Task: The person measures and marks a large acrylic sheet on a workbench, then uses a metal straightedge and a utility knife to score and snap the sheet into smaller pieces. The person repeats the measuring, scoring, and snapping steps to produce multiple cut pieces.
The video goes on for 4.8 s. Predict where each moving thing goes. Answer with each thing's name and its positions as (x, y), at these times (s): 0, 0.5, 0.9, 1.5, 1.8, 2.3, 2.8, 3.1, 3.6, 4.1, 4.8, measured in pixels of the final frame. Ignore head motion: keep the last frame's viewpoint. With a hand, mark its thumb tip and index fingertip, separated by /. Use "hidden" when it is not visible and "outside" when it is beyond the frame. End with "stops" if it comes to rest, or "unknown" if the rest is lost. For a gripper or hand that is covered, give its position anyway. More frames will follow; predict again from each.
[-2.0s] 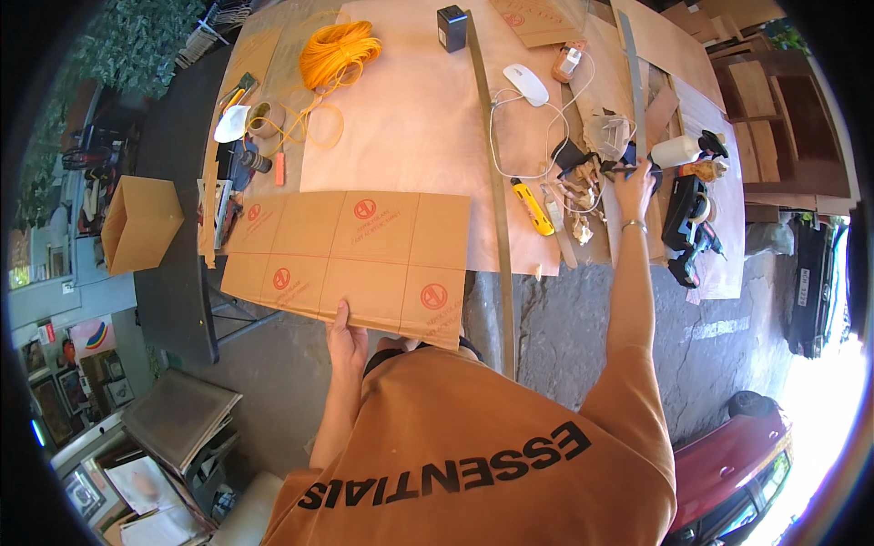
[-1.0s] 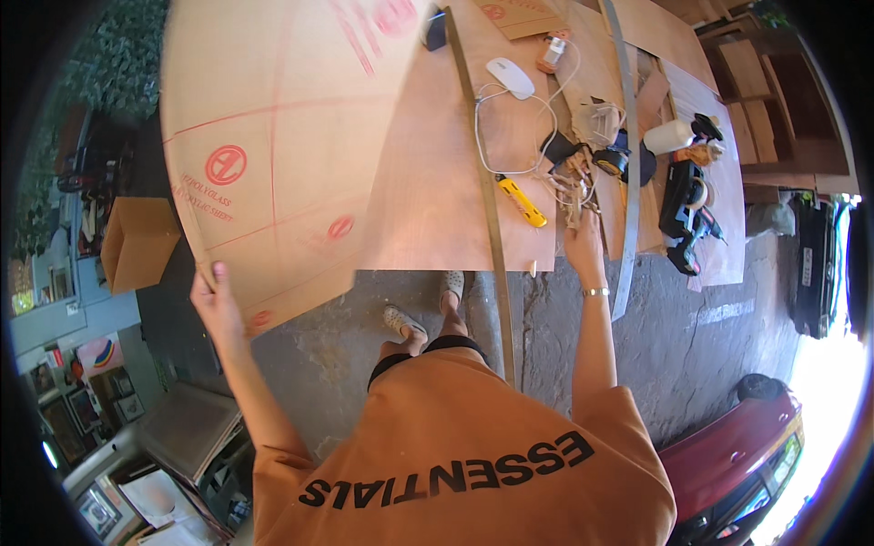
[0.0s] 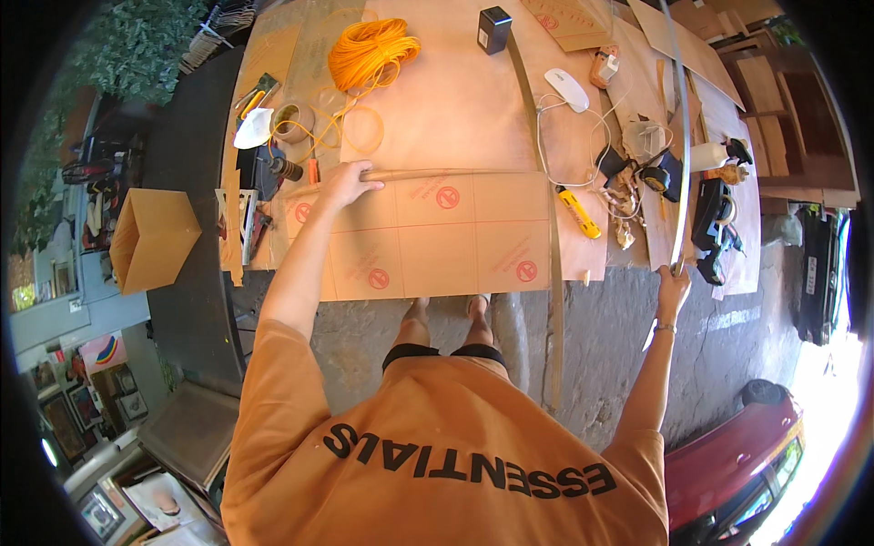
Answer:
long silver metal straightedge: (684, 150) (538, 117) (384, 157) (405, 203) (394, 209) (387, 192) (373, 191) (362, 194) (353, 187) (351, 185) (376, 201)
scoring knife with pale handle: (676, 269) (554, 339) (435, 364) (423, 387) (415, 378) (415, 361) (412, 351) (408, 328) (412, 325) (414, 327) (406, 331)
coil of yellow cord: (370, 53) (370, 53) (370, 53) (370, 53) (347, 61) (306, 77) (316, 91) stops
orange-handled screwdriver: (313, 168) (313, 168) (313, 168) (313, 168) (313, 168) (313, 168) (313, 168) (313, 168) (313, 168) (312, 163) (315, 144)
left hand: (384, 187)/(366, 176) (390, 176)/(384, 164) (393, 193)/(394, 175) (388, 152)/(384, 141) (378, 76)/(370, 38) (358, 73)/(331, 41) (405, 247)/(400, 189) (406, 247)/(401, 190) (295, 165)/(278, 158) (312, 168)/(301, 174) (399, 225)/(389, 188)
right hand: (665, 265)/(668, 266) (541, 329)/(547, 337) (427, 357)/(438, 359) (418, 380)/(430, 380) (409, 365)/(427, 368) (410, 354)/(426, 352) (402, 340)/(425, 334) (401, 318)/(424, 309) stops

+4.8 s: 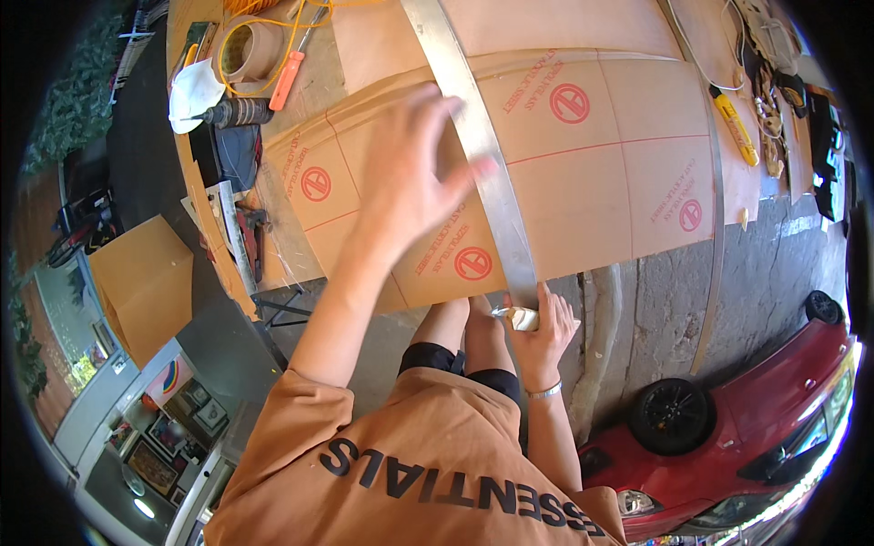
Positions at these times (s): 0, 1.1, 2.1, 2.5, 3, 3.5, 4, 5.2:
long silver metal straightedge: (478, 136) (481, 152) stops
left hand: (492, 163)/(456, 97) (502, 195)/(481, 102) stops

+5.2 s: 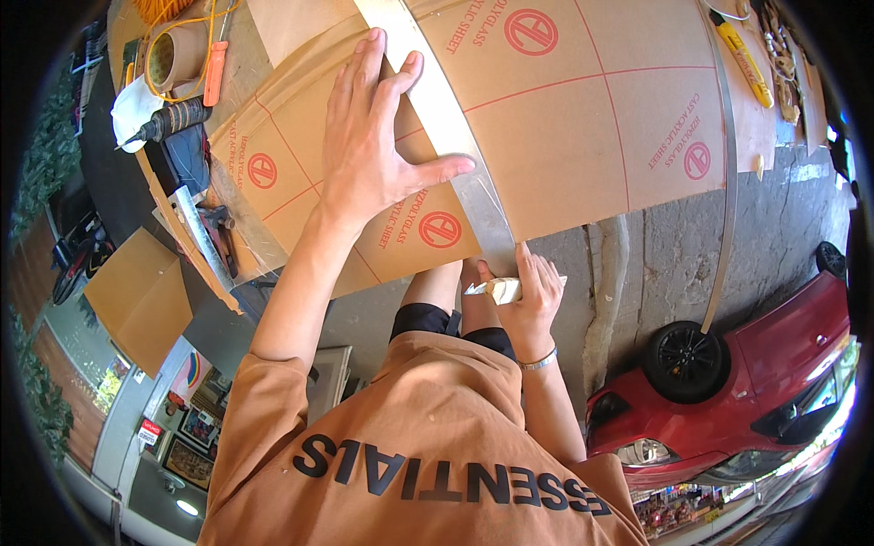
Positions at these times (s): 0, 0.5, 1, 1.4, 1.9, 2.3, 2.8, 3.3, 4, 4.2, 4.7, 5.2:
long silver metal straightedge: (441, 116) (444, 121) (450, 120) (453, 112) (458, 116) (466, 114) (463, 113) (462, 112) (465, 116) stops
scoring knife with pale handle: (503, 289) (539, 269) (556, 131) (458, 53) (460, 57) (505, 144) (488, 55) (465, 55) (553, 166) (464, 51) (461, 54) (547, 323)
left hand: (468, 162)/(422, 57) (469, 163)/(418, 58) (475, 176)/(422, 58) (474, 175)/(426, 58) (464, 145)/(426, 48) (472, 158)/(428, 53) (479, 166)/(428, 54) (461, 135)/(431, 52) (482, 167)/(430, 56) (474, 157)/(427, 47) (470, 150)/(437, 55) (481, 164)/(428, 51)
right hand: (482, 265)/(517, 240) (516, 272)/(553, 245) (541, 163)/(576, 107) (457, 81)/(477, 26) (457, 79)/(472, 33) (509, 177)/(518, 125) (491, 90)/(511, 34) (459, 79)/(474, 31) (547, 193)/(574, 132) (457, 67)/(478, 16) (454, 78)/(472, 27) (544, 324)/(565, 295)

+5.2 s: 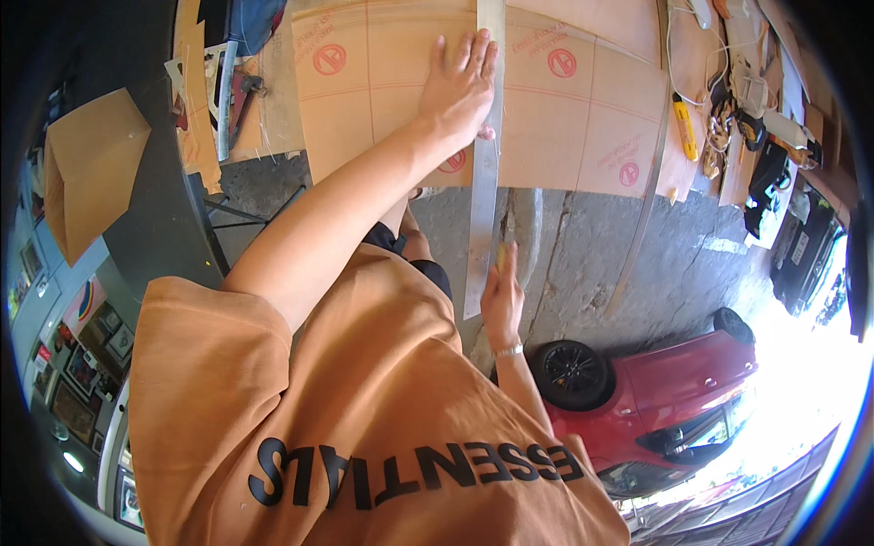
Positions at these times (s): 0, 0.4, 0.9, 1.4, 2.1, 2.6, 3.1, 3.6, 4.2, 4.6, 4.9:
scoring knife with pale handle: (501, 257) (516, 55) (512, 56) (532, 189) (510, 55) (529, 182) (512, 56) (498, 251) (512, 56) (508, 72) (523, 236)
left hand: (482, 130)/(492, 42) (480, 129)/(493, 46) (480, 122)/(493, 46) (480, 131)/(492, 45) (476, 113)/(494, 46) (482, 131)/(491, 44) (480, 125)/(494, 47) (482, 134)/(492, 45) (479, 128)/(494, 45) (476, 126)/(490, 43) (479, 134)/(491, 44)
right hand: (495, 261)/(523, 234) (508, 67)/(534, 43) (501, 66)/(523, 41) (520, 209)/(550, 177) (502, 68)/(525, 42) (516, 196)/(545, 164) (501, 70)/(523, 46) (490, 260)/(508, 224) (502, 69)/(524, 46) (499, 108)/(521, 76) (508, 249)/(540, 223)

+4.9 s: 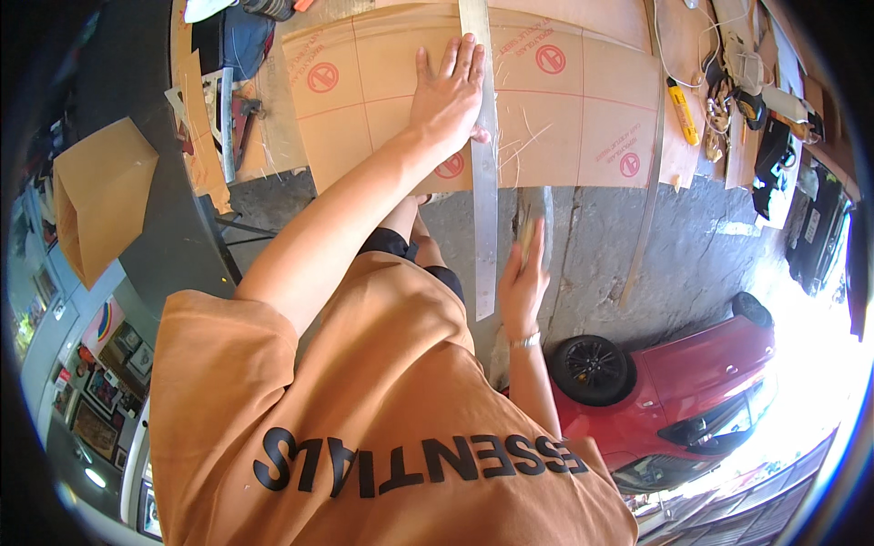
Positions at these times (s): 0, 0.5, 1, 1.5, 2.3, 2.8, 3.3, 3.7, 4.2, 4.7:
scoring knife with pale handle: (527, 235) (499, 57) (497, 88) (521, 86) (507, 194) (508, 52) (496, 64) (529, 227) (498, 59) (498, 88)
left hand: (477, 137)/(479, 47) (472, 130)/(482, 52) (463, 124)/(476, 45) (477, 134)/(477, 46) (475, 130)/(477, 45) (475, 131)/(478, 48) (467, 121)/(478, 46) (477, 137)/(476, 49) (472, 124)/(481, 49) (472, 133)/(472, 51)
right hand: (513, 249)/(543, 220) (491, 70)/(510, 45) (493, 112)/(513, 77) (508, 105)/(534, 75) (497, 221)/(514, 184) (499, 66)/(520, 41) (492, 94)/(512, 58) (514, 247)/(541, 211) (489, 74)/(512, 48) (495, 120)/(514, 80)

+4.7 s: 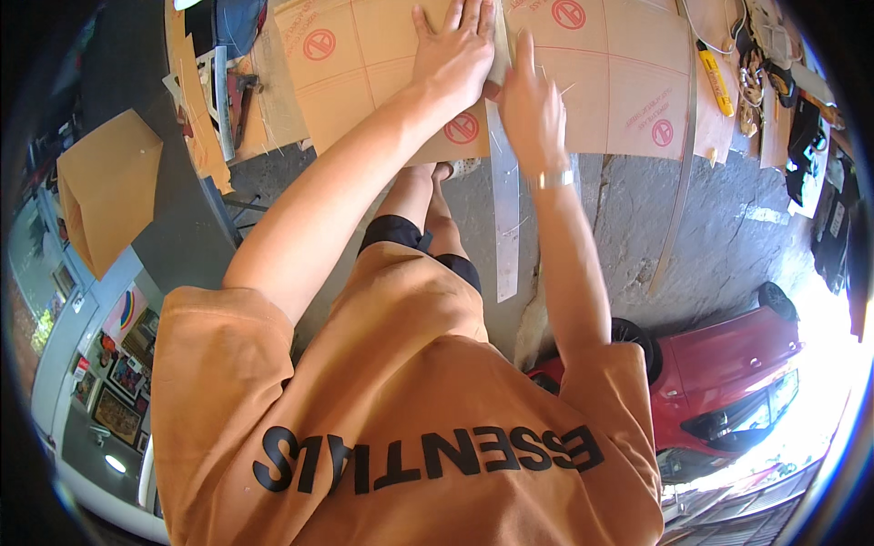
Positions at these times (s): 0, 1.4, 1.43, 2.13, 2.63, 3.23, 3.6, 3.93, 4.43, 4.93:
acrylic sheet with brown printed paper: (492, 55) (492, 55) (492, 55) (492, 55) (484, 59) (545, 86) (563, 125) (512, 173) (544, 58) (494, 78)
long silver metal straightedge: (497, 66) (495, 67) (495, 67) outside (800, 100) (781, 71) (791, 84) stops
scoring knife with pale handle: (513, 48) (521, 207) (523, 236) (534, 256) (745, 218) (764, 137) (768, 76) hidden hidden hidden
left hand: (488, 97)/(482, 10) (491, 101)/(487, 9) (490, 99)/(484, 8) (354, 87)/(320, 63) (330, 117)/(306, 117) (280, 204)/(298, 178) (238, 335)/(234, 290) (258, 348)/(252, 296) outside (361, 95)/(359, 91)
right hand: (512, 82)/(531, 39) (515, 223)/(536, 181) (524, 238)/(547, 200) (517, 254)/(536, 244) (732, 211)/(737, 220) (760, 128)/(770, 139) (768, 88)/(776, 78) (690, 86)/(664, 68) (659, 169)/(636, 147) (544, 229)/(535, 206)

